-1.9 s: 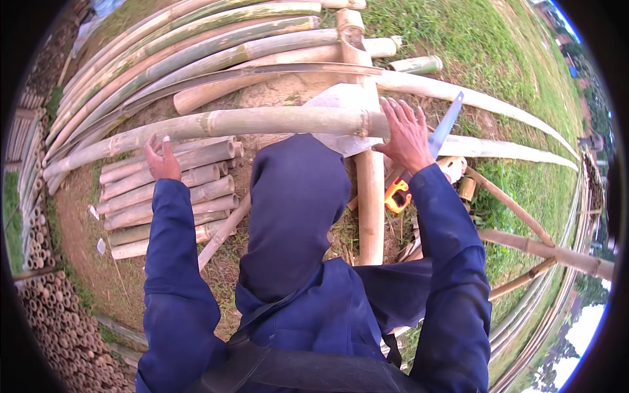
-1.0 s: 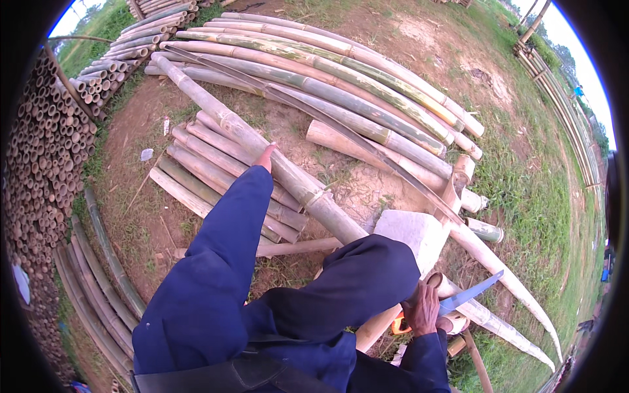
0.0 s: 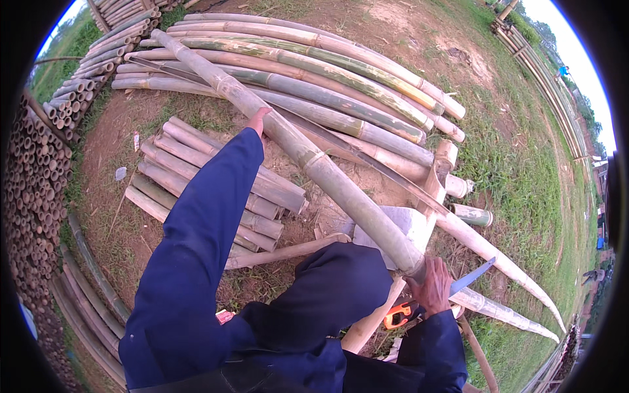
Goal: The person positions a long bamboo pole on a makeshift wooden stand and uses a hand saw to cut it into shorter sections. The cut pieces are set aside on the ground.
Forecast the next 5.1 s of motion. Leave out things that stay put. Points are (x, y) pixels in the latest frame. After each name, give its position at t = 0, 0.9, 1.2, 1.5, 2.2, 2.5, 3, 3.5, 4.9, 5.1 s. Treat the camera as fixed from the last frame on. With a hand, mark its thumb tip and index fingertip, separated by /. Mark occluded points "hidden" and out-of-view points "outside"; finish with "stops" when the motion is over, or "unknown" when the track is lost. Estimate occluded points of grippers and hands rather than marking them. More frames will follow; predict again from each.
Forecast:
grey-green cut bamboo section: (280, 133) (332, 91) stops
thin split bamboo strip: (314, 130) (328, 141) (323, 145) (317, 163) (375, 263) (366, 253) (338, 258) stops
hand saw with orange handle: (454, 287) (454, 287) (454, 287) (454, 287) (454, 287) (454, 287) (454, 287) (454, 287) (446, 326) (491, 371)
left hand: (270, 105)/(270, 112) (339, 161)/(345, 135) (327, 157)/(331, 146) (295, 158)/(300, 147) (284, 219)/(289, 204) (301, 214)/(300, 202) (380, 297)/(402, 260) (365, 260)/(382, 226) (311, 198)/(335, 198) (310, 187)/(322, 186)
right hand: (407, 283)/(427, 258) (434, 213)/(445, 197) (423, 215)/(437, 193) (418, 229)/(422, 225) (406, 296)/(427, 272) (430, 365)/(447, 360) (386, 382)/(421, 388) outside (423, 320)/(416, 319) outside/(464, 390)

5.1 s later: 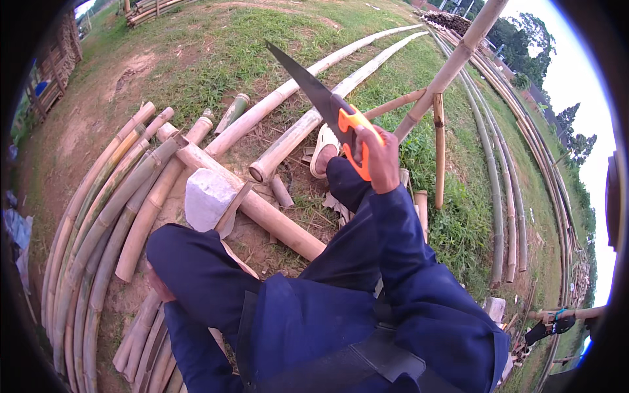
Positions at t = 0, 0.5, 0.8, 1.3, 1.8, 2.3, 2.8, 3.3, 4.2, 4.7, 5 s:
hand saw with orange handle: (332, 110) (460, 143) (417, 188) (376, 201) (350, 202) (338, 169) stops
long pale bamboo pole: (310, 73) (310, 73) (310, 73) (310, 73) (310, 73) (310, 73) (310, 73) (310, 73) (295, 94) (293, 96) (301, 97)
long whitish-green bamboo pole: (344, 88) (344, 88) (344, 88) (344, 88) (344, 88) (344, 88) (322, 102) (317, 108) stops
left hand: (148, 263)/(155, 252) (303, 217)/(291, 197) (302, 213)/(292, 197) (244, 220)/(243, 214) (157, 276)/(157, 277) (161, 234)/(162, 234) (165, 237)/(160, 236) (167, 234)/(160, 229) (167, 233)/(160, 233) (154, 246)/(151, 251) (175, 223)/(167, 216)
right hand: (359, 129)/(354, 139) (485, 167)/(480, 169) (430, 200)/(431, 199) (366, 229)/(374, 230) (314, 241)/(320, 235) (289, 172)/(301, 173) (275, 162)/(279, 166) (255, 140)/(277, 130) (226, 144)/(237, 149) (231, 136)/(238, 140) (244, 133)/(249, 136)

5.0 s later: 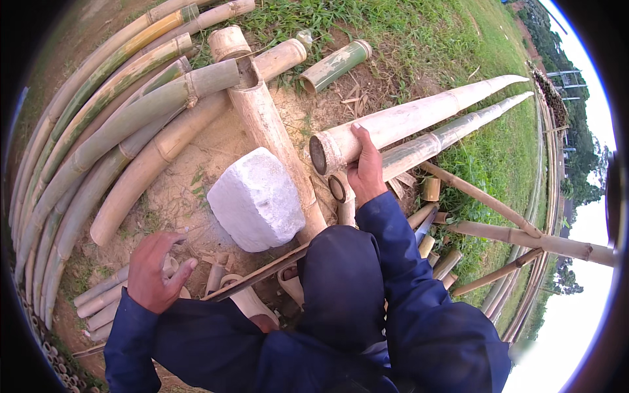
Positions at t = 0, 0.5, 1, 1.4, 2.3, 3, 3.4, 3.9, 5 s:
long pale bamboo pole: (432, 108) (455, 116) (475, 119) (458, 153) (380, 150) (415, 152) (420, 140) (343, 154) (213, 232)
left hand: (195, 262)/(182, 240) (358, 183)/(329, 152) (368, 164)/(360, 166) (331, 225)/(333, 212) (117, 251)/(137, 261) (279, 203)/(268, 181) (371, 203)/(366, 188) (224, 260)/(227, 245) (73, 356)/(78, 346)
right hand: (355, 126)/(354, 126) (379, 147)/(371, 151) (392, 143)/(380, 140) (374, 211)/(360, 196) (168, 300)/(175, 279) (406, 205)/(403, 183) (411, 188)/(420, 165) (387, 160)/(374, 106) (138, 283)/(115, 259)

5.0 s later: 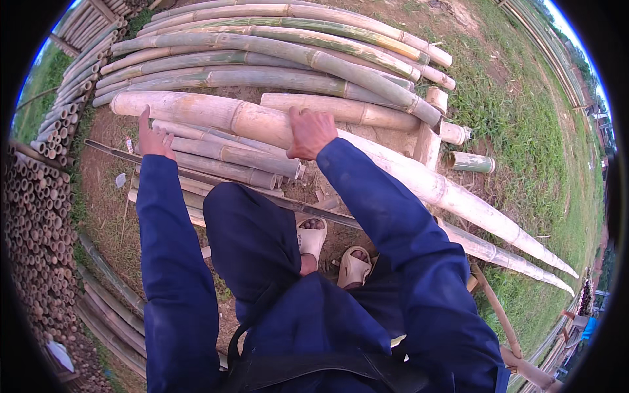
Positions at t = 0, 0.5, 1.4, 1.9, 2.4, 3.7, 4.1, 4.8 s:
thin split bamboo strip: (221, 183) (221, 183) (221, 183) (221, 183) (221, 183) (221, 183) (204, 175) (263, 162)
long pale bamboo pole: (403, 172) (400, 192) (451, 210) (430, 208) (387, 192) (297, 112) (337, 112) (435, 158)
left hand: (148, 113)/(149, 121) (263, 185)/(265, 176) (359, 200)/(360, 204) (328, 182)/(333, 181) (367, 181)/(361, 177) (242, 205)/(235, 207) (253, 177)/(242, 194) (250, 152)/(248, 154)
right hand: (295, 150)/(301, 123) (257, 160)/(273, 112) (450, 233)/(457, 222) (451, 231)/(463, 196) (456, 229)/(462, 204) (253, 135)/(269, 99) (272, 136)/(288, 90) (384, 207)/(387, 184)

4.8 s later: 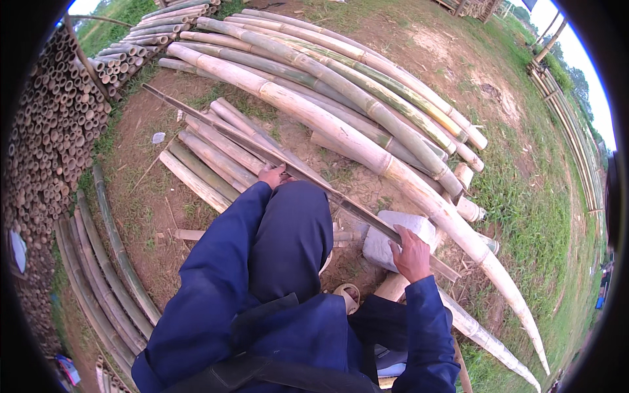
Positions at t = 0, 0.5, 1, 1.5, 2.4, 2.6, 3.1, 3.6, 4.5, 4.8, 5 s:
thin split bamboo strip: (295, 172) (302, 135) (313, 123) (321, 125) (362, 145) (363, 147) (352, 142) (376, 151) (386, 151) (388, 154) (390, 162)
hand saw with orange handle: (391, 369) (391, 369) (391, 369) (391, 369) (391, 369) (391, 369) (391, 369) (391, 369) (397, 374) outside (481, 366)
left hand: (283, 163)/(279, 164) (294, 132)/(295, 129) (293, 108)/(299, 110) (310, 112)/(311, 113) (393, 194)/(411, 165) (389, 198)/(408, 170) (391, 193)/(404, 166) (391, 183)/(406, 159) (383, 174)/(401, 152) (381, 175)/(398, 154) (389, 184)/(405, 160)
right hand: (388, 246)/(396, 226) (422, 248)/(417, 225) (417, 217)/(418, 194) (427, 220)/(429, 199) (416, 201)/(420, 188) (414, 205)/(421, 189) (440, 333)/(446, 330) (329, 363)/(330, 364) (351, 350)/(353, 356) (381, 380)/(377, 387) (412, 373)/(415, 375)

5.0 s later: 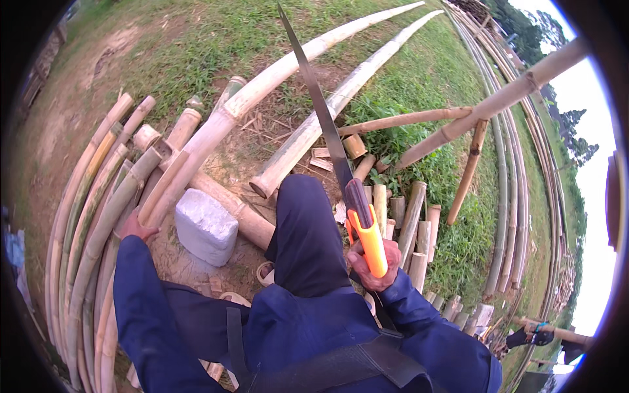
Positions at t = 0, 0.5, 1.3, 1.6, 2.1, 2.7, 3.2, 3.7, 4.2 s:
thin split bamboo strip: (138, 224) (124, 266) (124, 270) (126, 264) (123, 270) (125, 262) (122, 272) (131, 305) (125, 307)
hand saw with orange handle: (346, 182) (213, 170) (204, 164) (212, 168) (217, 171) (203, 155) (202, 153) (207, 151) (201, 145)
left hand: (154, 232)/(132, 210) (158, 235)/(140, 218) (159, 238)/(142, 222) (162, 235)/(143, 219) (163, 234)/(144, 219) (161, 237)/(140, 219) (148, 243)/(137, 230) (168, 263)/(149, 265) (165, 267)/(144, 273)
right hand: (344, 251)/(350, 247) (235, 204)/(238, 198) (226, 193)/(228, 190) (233, 195)/(234, 191) (239, 197)/(241, 194) (229, 183)/(233, 186) (225, 178)/(228, 180) (226, 169)/(231, 171) (227, 165)/(231, 169)

